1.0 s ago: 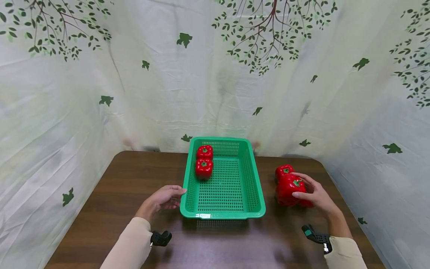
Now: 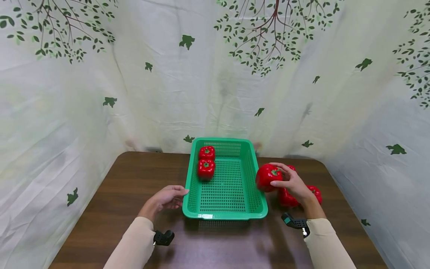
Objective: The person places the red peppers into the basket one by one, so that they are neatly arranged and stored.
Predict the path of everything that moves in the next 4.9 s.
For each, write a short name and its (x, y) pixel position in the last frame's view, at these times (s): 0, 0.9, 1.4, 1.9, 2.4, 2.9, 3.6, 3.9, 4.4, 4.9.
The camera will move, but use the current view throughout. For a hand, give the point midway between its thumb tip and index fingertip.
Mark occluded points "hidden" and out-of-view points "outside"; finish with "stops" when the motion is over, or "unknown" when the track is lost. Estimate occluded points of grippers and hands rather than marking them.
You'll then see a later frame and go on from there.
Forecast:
red bell pepper: (269, 178) (246, 173) (233, 174) (224, 175) (215, 177) (209, 182) (207, 187) stops
right hand: (264, 173) (240, 169) (227, 171) (217, 172) (208, 173) (202, 178) (201, 185) stops

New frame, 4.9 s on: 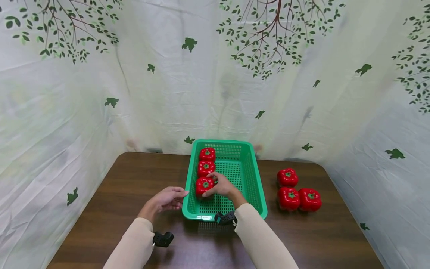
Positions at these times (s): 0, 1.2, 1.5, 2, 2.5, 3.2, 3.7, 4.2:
right hand: (199, 185) (231, 175) (241, 175) (258, 174) (277, 174) (306, 178) (314, 184) (310, 189)

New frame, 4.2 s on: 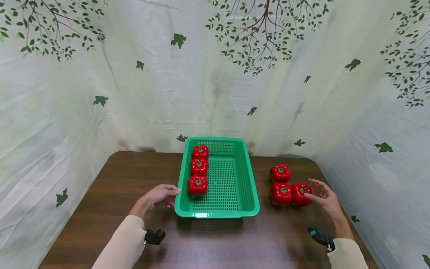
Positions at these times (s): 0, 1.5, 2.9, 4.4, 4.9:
red bell pepper: (301, 194) (301, 193) (309, 190) (286, 170) (277, 168)
right hand: (301, 185) (296, 190) (304, 184) (281, 165) (274, 162)

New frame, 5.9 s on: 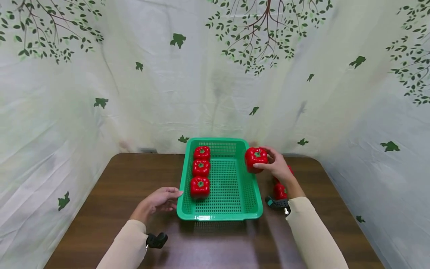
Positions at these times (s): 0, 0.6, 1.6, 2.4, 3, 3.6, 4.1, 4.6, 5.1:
red bell pepper: (256, 160) (240, 153) (224, 151) (219, 155) stops
right hand: (252, 155) (235, 149) (218, 148) (213, 152) (214, 152) (216, 151) (223, 151) (232, 156) (251, 163)

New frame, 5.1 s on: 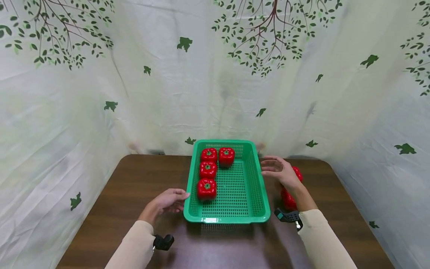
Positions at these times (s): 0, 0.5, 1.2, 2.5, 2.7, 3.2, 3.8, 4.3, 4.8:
red bell pepper: (289, 199) (289, 199) (289, 199) (293, 198) (293, 198) (290, 199) (289, 195) (289, 187) (284, 179)
right hand: (258, 165) (277, 172) (291, 184) (288, 195) (288, 196) (285, 195) (285, 191) (285, 183) (280, 174)

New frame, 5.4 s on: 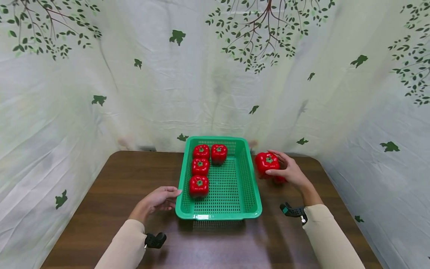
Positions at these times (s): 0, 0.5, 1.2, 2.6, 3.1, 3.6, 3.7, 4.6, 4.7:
red bell pepper: (267, 165) (255, 160) (240, 161) (224, 164) (221, 168) stops
right hand: (262, 160) (250, 155) (235, 156) (218, 161) (215, 165) (214, 165) (214, 165) (222, 165) (224, 166)

